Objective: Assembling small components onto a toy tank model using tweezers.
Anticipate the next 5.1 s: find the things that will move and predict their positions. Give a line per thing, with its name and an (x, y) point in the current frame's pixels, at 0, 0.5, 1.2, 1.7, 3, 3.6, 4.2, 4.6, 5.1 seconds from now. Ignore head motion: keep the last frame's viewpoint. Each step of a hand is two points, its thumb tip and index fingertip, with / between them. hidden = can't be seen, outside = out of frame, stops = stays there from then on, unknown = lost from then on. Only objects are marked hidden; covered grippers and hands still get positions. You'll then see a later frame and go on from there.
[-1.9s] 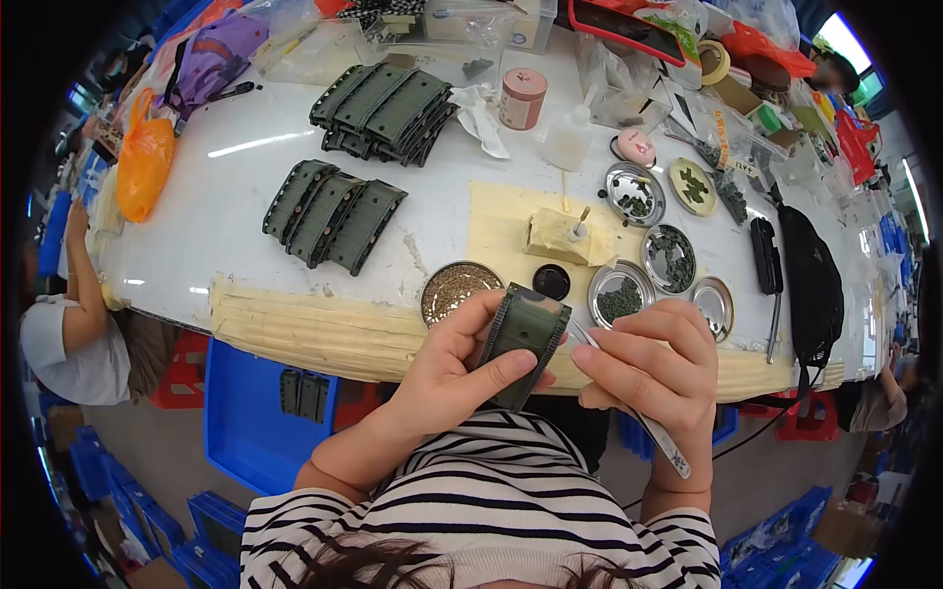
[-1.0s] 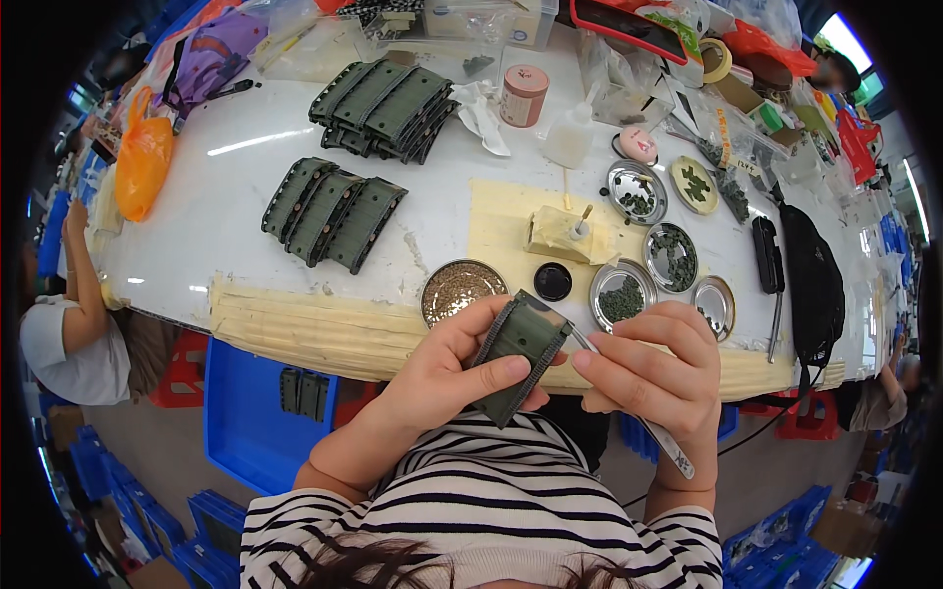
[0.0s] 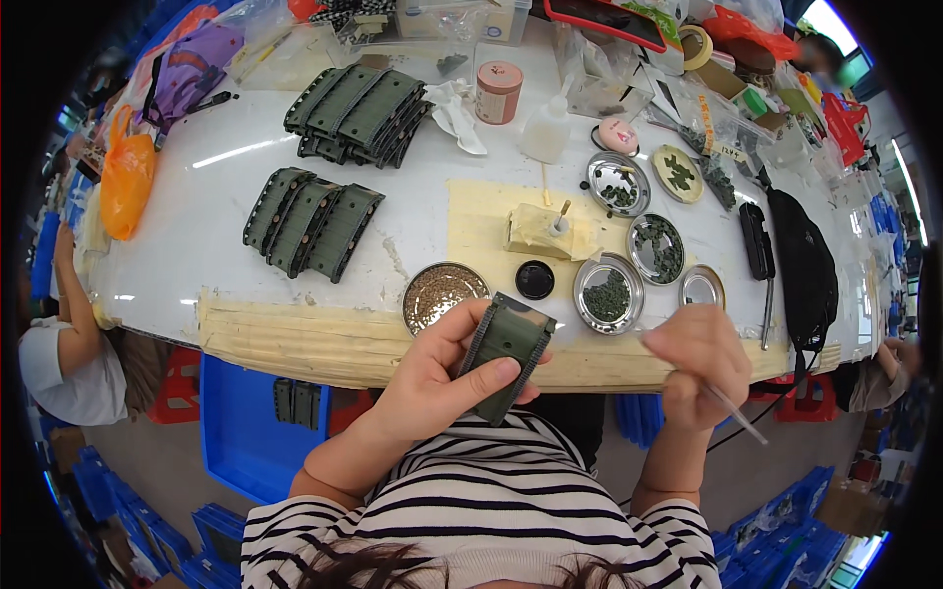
green toy tank hull: (505, 355) (495, 341) (538, 392) (535, 377) (528, 331) (531, 320) (532, 317) (534, 312) (511, 328)
metal tweezers: (707, 387) (736, 310) (659, 362) (640, 398) (570, 429) (553, 444) (562, 436) (552, 445) (683, 323)
left hand: (511, 362)/(522, 321) (502, 338)/(481, 249) (529, 321)/(547, 379) (520, 322)/(535, 366) (535, 358)/(519, 277) (531, 347)/(525, 275) (538, 350)/(525, 270) (545, 354)/(523, 273) (512, 350)/(526, 309)
right hand: (653, 363)/(651, 335) (712, 303)/(708, 297) (592, 391)/(588, 357) (569, 418)/(574, 365) (544, 399)/(531, 368) (526, 407)/(536, 367) (518, 404)/(534, 346) (519, 400)/(528, 353) (640, 286)/(645, 256)

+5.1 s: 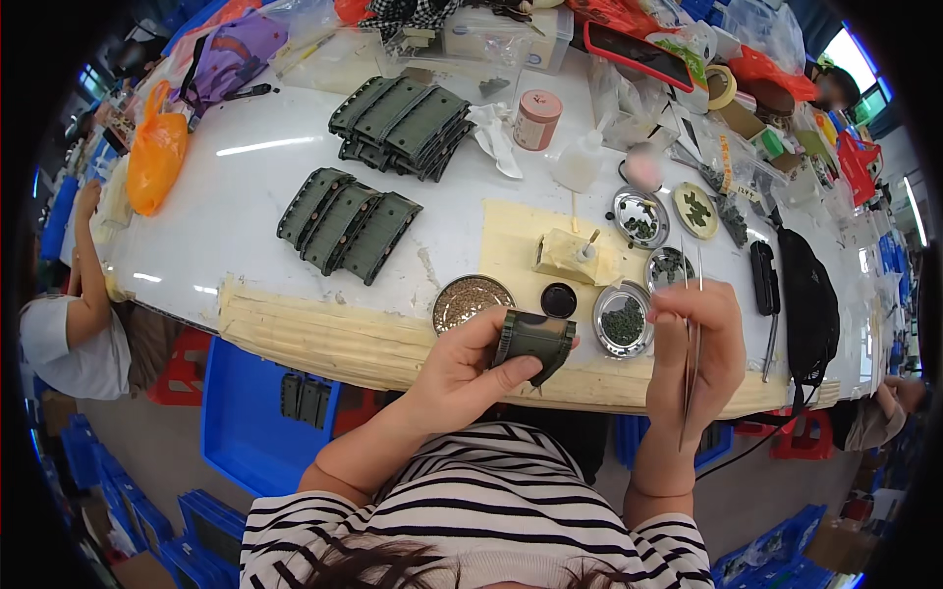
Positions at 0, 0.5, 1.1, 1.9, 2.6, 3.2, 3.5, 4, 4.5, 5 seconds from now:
green toy tank hull: (533, 343) (514, 345) (519, 362) (519, 362) (517, 361) (527, 319) (516, 338) (513, 340) (526, 331) (514, 353)
metal tweezers: (691, 346) (627, 272) (649, 316) (657, 309) (660, 307) (682, 299) (644, 323) (638, 324) (636, 286) (628, 281)
thin glue applicator needle: (594, 239) (593, 239) (595, 296) (592, 294) (593, 291) (631, 258) (580, 317) (576, 316) (605, 244) (602, 247)
left hand: (532, 364)/(548, 326) (460, 282)/(538, 312) (488, 286)/(543, 333) (489, 284)/(547, 330) (486, 287)/(549, 324) (521, 345)/(528, 302) (539, 359)/(534, 304) (539, 359)/(532, 306) (496, 315)/(542, 301) (469, 305)/(548, 317)
right hand: (655, 311)/(661, 285) (594, 245)/(606, 228) (612, 286)/(601, 277) (619, 274)/(604, 267) (622, 269)/(608, 263) (637, 261)/(652, 255) (602, 299)/(596, 294) (599, 301)/(592, 297) (612, 239)/(621, 233) (604, 251)/(611, 236)

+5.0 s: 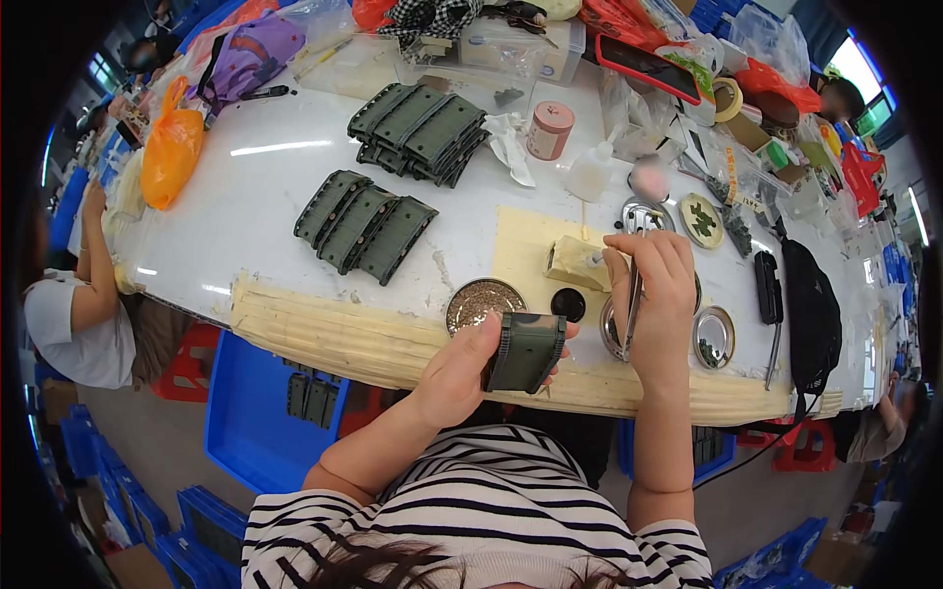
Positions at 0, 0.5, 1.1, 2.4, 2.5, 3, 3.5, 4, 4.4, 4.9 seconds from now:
green toy tank hull: (526, 352) (528, 360) (531, 361) (256, 257) stops
green toy tank hull: (358, 225) (358, 225) (358, 225) (358, 225) (358, 225) (504, 356) (501, 344) (517, 355) stops
metal tweezers: (635, 287) (659, 304) (690, 352) (700, 358) (697, 361) (599, 377) (642, 384) (679, 329) stops
left hand: (483, 306)/(558, 320) (487, 318)/(555, 335) (491, 322)/(555, 338) (353, 249)/(329, 237) (357, 246)/(338, 242) (475, 391)/(457, 358) (486, 350)/(529, 292) (529, 359)/(526, 303) (524, 353)/(536, 309) (522, 347)/(535, 362)
right hand: (613, 258)/(619, 243) (613, 271)/(647, 235) (700, 400)/(659, 283) (745, 393)/(662, 314) (741, 397)/(663, 319) (524, 406)/(579, 371) (585, 433)/(615, 378) (648, 319)/(646, 315) (644, 315)/(639, 315) (647, 315)/(637, 314)

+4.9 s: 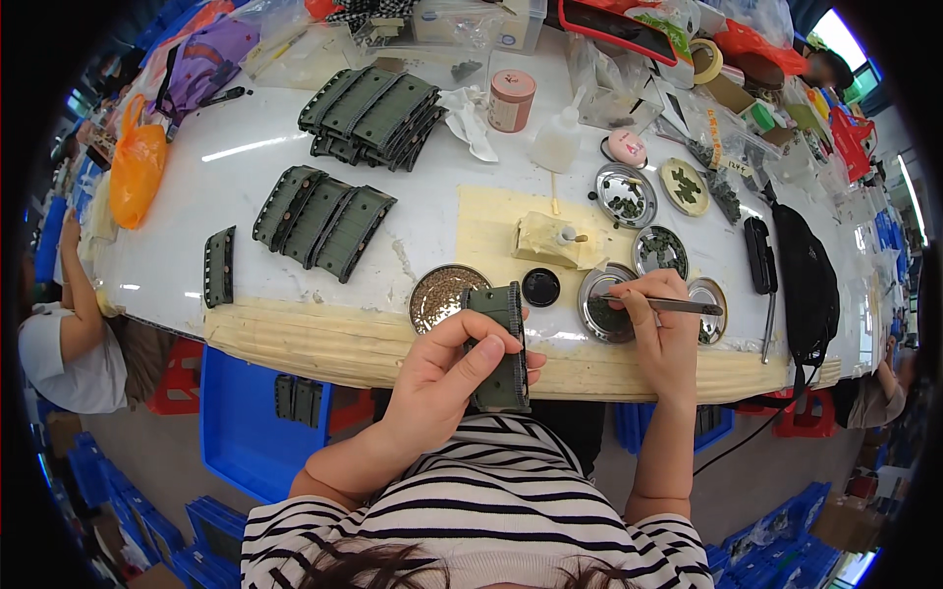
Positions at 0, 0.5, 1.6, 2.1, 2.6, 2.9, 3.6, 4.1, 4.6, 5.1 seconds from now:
green toy tank hull: (495, 348) (536, 372) (528, 372) (528, 369) (460, 325) (449, 326) (446, 320) (468, 314) stops
metal tweezers: (660, 303) (631, 390) (625, 377) (624, 371) (635, 311) (623, 306) (623, 309) (628, 368) (626, 367) (614, 381)
left hand: (490, 337)/(506, 352) (514, 328)/(538, 362) (508, 327)/(519, 369) (508, 325)/(521, 369) (457, 336)/(450, 261) (443, 336)/(450, 271) (430, 312)/(424, 261) (452, 299)/(451, 257) (450, 300)/(458, 259) (449, 303)/(455, 265)
right hand: (630, 292)/(620, 291) (563, 417)/(554, 362) (563, 388)/(550, 357) (572, 374)/(551, 353) (593, 290)/(577, 291) (581, 285)/(569, 286) (582, 290)/(571, 287) (579, 353)/(550, 334) (570, 355)/(548, 334) (558, 365)/(538, 339)

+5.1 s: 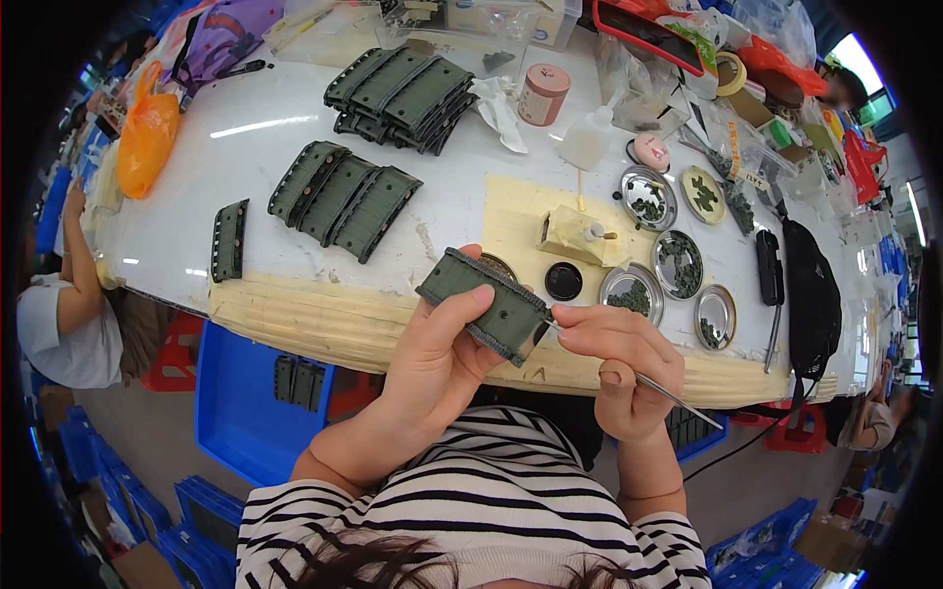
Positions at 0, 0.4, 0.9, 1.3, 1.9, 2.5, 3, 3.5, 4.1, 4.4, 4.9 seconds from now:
green toy tank hull: (485, 306) (482, 305) (492, 303) (498, 303) (497, 306) (498, 310) (497, 310) (497, 310) (494, 310) (493, 310) (483, 269)
metal tweezers: (639, 377) (633, 378) (627, 405) (618, 425) (611, 427) (605, 432) (599, 435) (601, 433) (596, 432) (595, 432) (661, 400)
left hand: (474, 290)/(481, 253) (477, 291)/(477, 250) (491, 289)/(496, 241) (496, 293)/(516, 245) (496, 294)/(521, 250) (495, 297)/(522, 254) (496, 297)/(520, 256) (495, 297)/(521, 258) (492, 295)/(519, 256) (491, 297)/(517, 255) (410, 236)/(476, 214)
right hand: (585, 358)/(567, 332) (576, 359)/(562, 334) (572, 399)/(569, 355) (556, 428)/(569, 367) (554, 414)/(561, 372) (547, 424)/(551, 376) (543, 420)/(546, 378) (545, 422)/(548, 379) (539, 423)/(546, 376) (539, 424)/(547, 374) (663, 428)/(609, 356)

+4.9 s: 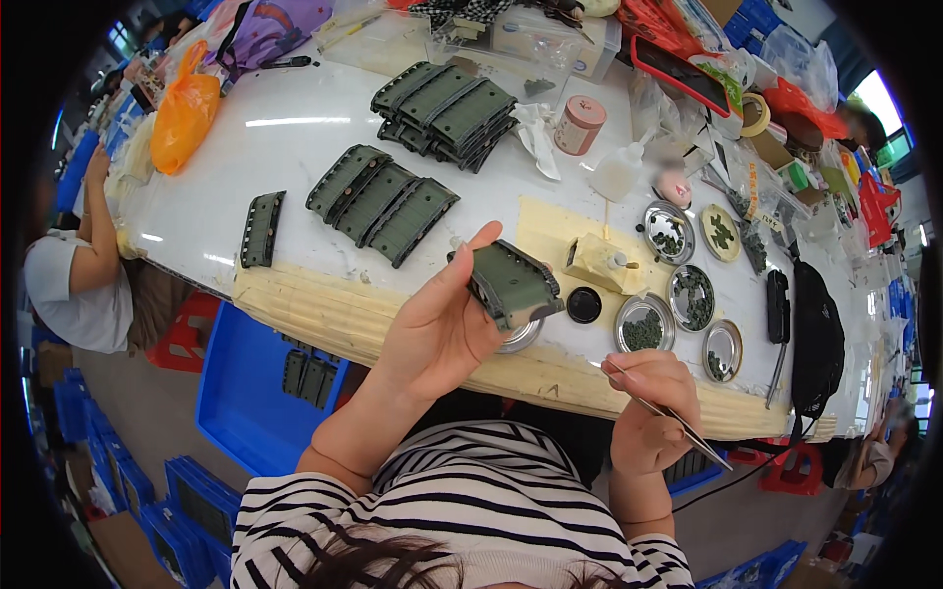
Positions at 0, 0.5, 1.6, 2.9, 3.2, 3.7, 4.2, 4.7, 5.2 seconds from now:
green toy tank hull: (511, 284) (504, 245) (440, 260) (501, 330) (520, 360) (526, 366) (507, 317) (489, 300) (483, 299)
metal tweezers: (667, 417) (651, 421) (580, 322) (617, 348) (624, 365) (626, 374) (686, 352) (646, 337) (643, 335)
left hand: (447, 246)/(509, 232) (441, 220)/(524, 241) (438, 252)/(421, 203) (493, 288)/(517, 313) (516, 306)/(526, 348) (521, 309)/(516, 356) (510, 317)/(489, 235) (468, 296)/(477, 245) (454, 282)/(477, 239)
right hand: (668, 442)/(623, 374) (640, 426)/(602, 373) (535, 310)/(538, 300) (592, 333)/(555, 318) (574, 360)/(553, 335) (584, 371)/(554, 345) (654, 321)/(625, 317) (613, 312)/(603, 308) (612, 311)/(601, 305)

